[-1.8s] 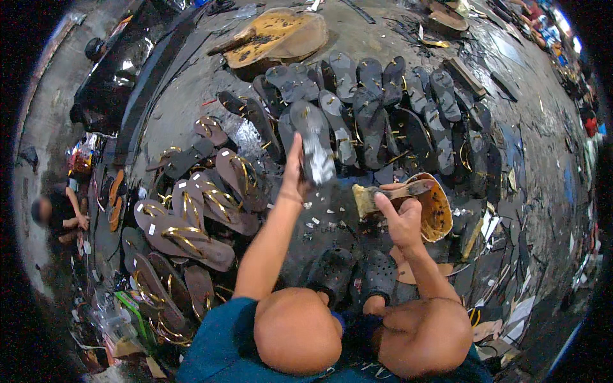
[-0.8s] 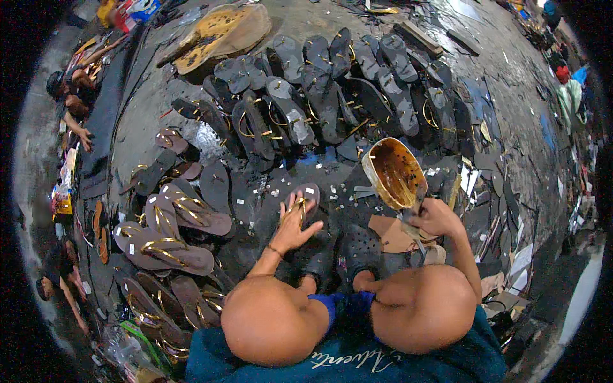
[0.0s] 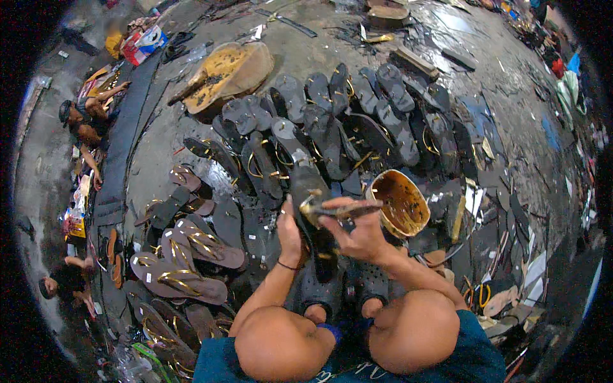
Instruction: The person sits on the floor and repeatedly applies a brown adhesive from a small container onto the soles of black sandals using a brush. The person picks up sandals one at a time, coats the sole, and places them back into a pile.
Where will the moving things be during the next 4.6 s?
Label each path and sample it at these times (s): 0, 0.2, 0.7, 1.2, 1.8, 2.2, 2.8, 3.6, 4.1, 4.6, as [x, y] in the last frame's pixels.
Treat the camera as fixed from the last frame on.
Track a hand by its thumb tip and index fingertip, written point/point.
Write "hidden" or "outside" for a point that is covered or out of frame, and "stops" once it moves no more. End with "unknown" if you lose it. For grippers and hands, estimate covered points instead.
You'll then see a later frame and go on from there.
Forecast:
wooden-handled glue brush: [340, 210] [348, 186] [328, 193] [342, 171] [358, 179] [374, 193] [417, 183] [424, 230] [401, 207] [349, 179]
black-soled sandal with gold straps: [312, 218] [310, 210] [288, 207] [285, 180] [284, 184] [282, 116] [284, 98] stops
black-soled sandal with gold straps: [228, 222] [228, 222] [228, 222] [228, 222] [228, 222] [228, 222] [228, 213] [297, 250] [317, 262] [315, 220]
left hand: [292, 202]/[308, 196] [286, 200]/[295, 190] [268, 206]/[297, 204] [258, 180]/[295, 168] [264, 182]/[296, 174] [263, 119]/[282, 115] [239, 232]/[212, 221] [315, 255]/[295, 230] [334, 280]/[331, 254] [290, 190]/[310, 183]
right hand: [325, 221]/[328, 211] [331, 193]/[334, 185] [317, 202]/[320, 191] [326, 178]/[329, 170] [344, 184]/[349, 180] [360, 199]/[361, 192] [407, 185]/[416, 181] [418, 243]/[427, 235] [402, 206]/[396, 201] [339, 185]/[343, 175]

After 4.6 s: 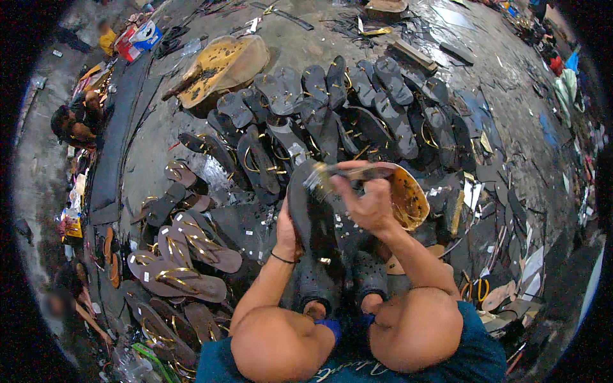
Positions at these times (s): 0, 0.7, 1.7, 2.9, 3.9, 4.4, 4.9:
wooden-handled glue brush: [347, 174] [346, 194] [328, 196] [435, 176] [318, 182] [350, 180] [355, 176]
black-soled sandal with gold straps: [312, 216] [314, 240] [279, 168] [305, 87] stops
black-soled sandal with gold straps: [207, 243] [207, 243] [207, 243] [207, 243] [304, 226] [322, 228] [290, 238]
left hand: [286, 186]/[307, 178] [287, 206]/[311, 211] [254, 166]/[289, 160] [240, 233]/[222, 233] [280, 206]/[295, 196] [295, 200]/[306, 192] [275, 232]/[313, 230]
right hand: [336, 180]/[340, 170] [349, 187]/[340, 184] [318, 204]/[321, 195] [421, 180]/[429, 178] [309, 192]/[313, 179] [332, 189]/[338, 179] [360, 172]/[350, 174]

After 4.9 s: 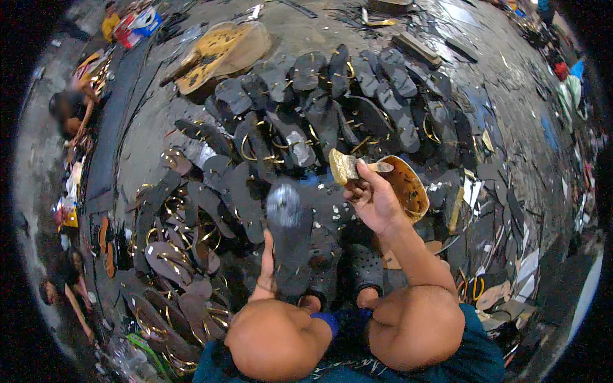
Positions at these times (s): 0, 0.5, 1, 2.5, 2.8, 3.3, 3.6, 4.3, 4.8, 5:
wooden-handled glue brush: [357, 168] [326, 184] [312, 200] [339, 168] [349, 164] [365, 164] [331, 178] [338, 177] [310, 191] [330, 184]
black-soled sandal with gold straps: [288, 230] [290, 151] [292, 160] [301, 126] stops
black-soled sandal with gold straps: hidden hidden hidden [311, 219] [312, 207] [303, 254] [294, 190] [297, 177] [286, 157] [280, 158]
left hand: [272, 223]/[311, 221] [277, 166]/[306, 170] [282, 173]/[309, 175] [286, 183]/[307, 175] [286, 186]/[307, 179] [278, 214]/[311, 211] [278, 199]/[298, 189] [279, 176]/[300, 171] [268, 167]/[301, 165] [251, 160]/[285, 153]
right hand: [363, 163]/[352, 164] [308, 199]/[308, 188] [302, 215]/[303, 204] [329, 180]/[334, 168] [331, 178]/[336, 165] [360, 166]/[349, 164] [332, 176]/[329, 174] [322, 189]/[327, 180] [300, 200]/[299, 188] [317, 193]/[320, 184]

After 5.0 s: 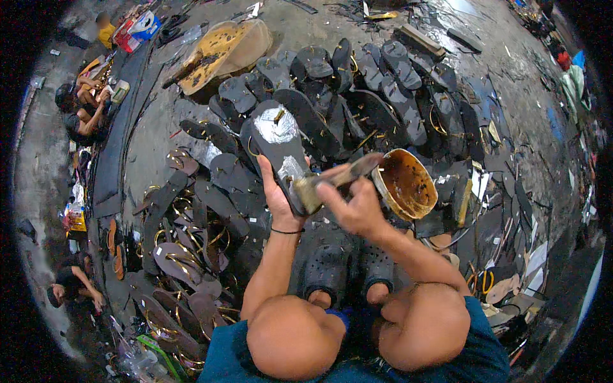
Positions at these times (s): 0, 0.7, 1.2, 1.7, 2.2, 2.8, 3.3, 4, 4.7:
wooden-handled glue brush: [335, 181] [377, 158] [433, 165] [437, 170] [430, 189] [347, 176] [359, 160] [329, 192] [352, 160]
black-soled sandal with gold straps: [284, 157] [348, 119] stops
black-soled sandal with gold straps: [238, 180] [238, 180] [232, 181] [237, 216] [317, 238] [317, 205] [319, 200] [278, 168] [273, 165]
left hand: [255, 160]/[288, 151] [288, 168]/[276, 162] [252, 169]/[238, 176] [246, 221]/[230, 219] [329, 255]/[322, 229] [292, 181]/[314, 172] [290, 183]/[308, 174] [257, 168]/[294, 163] [261, 165]/[304, 160]
right hand: [323, 191]/[325, 181] [370, 159]/[370, 158] [422, 162]/[422, 161] [424, 179]/[431, 176] [433, 190]/[424, 187] [331, 188]/[336, 177] [337, 168]/[345, 156] [321, 194]/[327, 185] [332, 175]/[337, 166]

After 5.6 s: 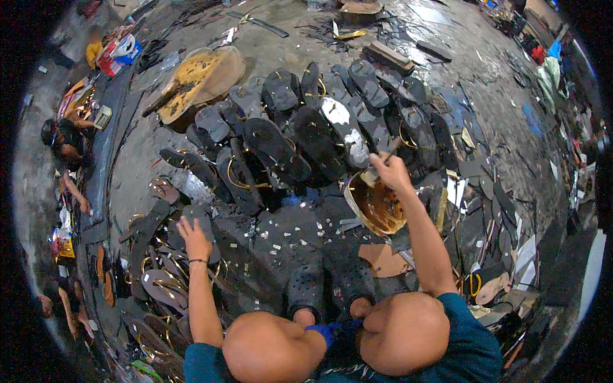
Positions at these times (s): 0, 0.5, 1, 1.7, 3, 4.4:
wooden-handled glue brush: [380, 163] [413, 183] [412, 226] [331, 172] [310, 205] [402, 168]
black-soled sandal with gold straps: [198, 233] [209, 229] [297, 248] [288, 235] [268, 209] [379, 105]
left hand: [202, 243]/[194, 221] [197, 269]/[188, 254] [299, 272]/[294, 261] [263, 207]/[283, 195] [247, 207]/[277, 197] [263, 246]/[238, 232]
right hand: [373, 157]/[377, 161] [399, 193]/[406, 187] [406, 233]/[403, 227] [316, 189]/[317, 180] [306, 204]/[306, 198] [393, 163]/[392, 165]

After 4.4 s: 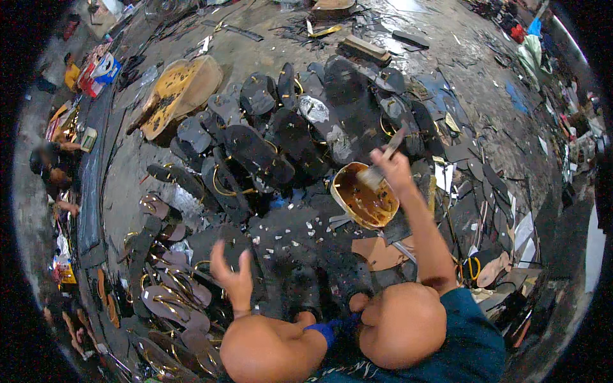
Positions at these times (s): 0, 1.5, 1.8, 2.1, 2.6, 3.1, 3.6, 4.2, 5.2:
wooden-handled glue brush: [382, 160] [395, 210] [299, 185] [306, 185] [301, 203] [288, 204] [293, 185] [287, 202] [355, 103]
black-soled sandal with gold straps: [351, 98] [366, 123] [366, 123] [366, 123] [366, 123] [366, 123] [366, 123] [366, 123] hidden
black-soled sandal with gold straps: [233, 253] [302, 238] [294, 232] [299, 240] [287, 260] [247, 194] [250, 186] [247, 187] [319, 77]
left hand: [250, 254]/[224, 243] [318, 241]/[310, 220] [266, 205]/[283, 197] [259, 212]/[277, 204] [254, 229]/[282, 226] [223, 204]/[255, 194] [211, 199]/[252, 187] [218, 198]/[240, 191] [226, 289]/[217, 287]
right hand: [372, 156]/[372, 157] [379, 218]/[378, 215] [293, 191]/[295, 178] [292, 202]/[294, 191] [304, 195]/[295, 193] [275, 209]/[277, 200] [273, 210]/[276, 198] [277, 208]/[278, 199] [350, 94]/[349, 107]

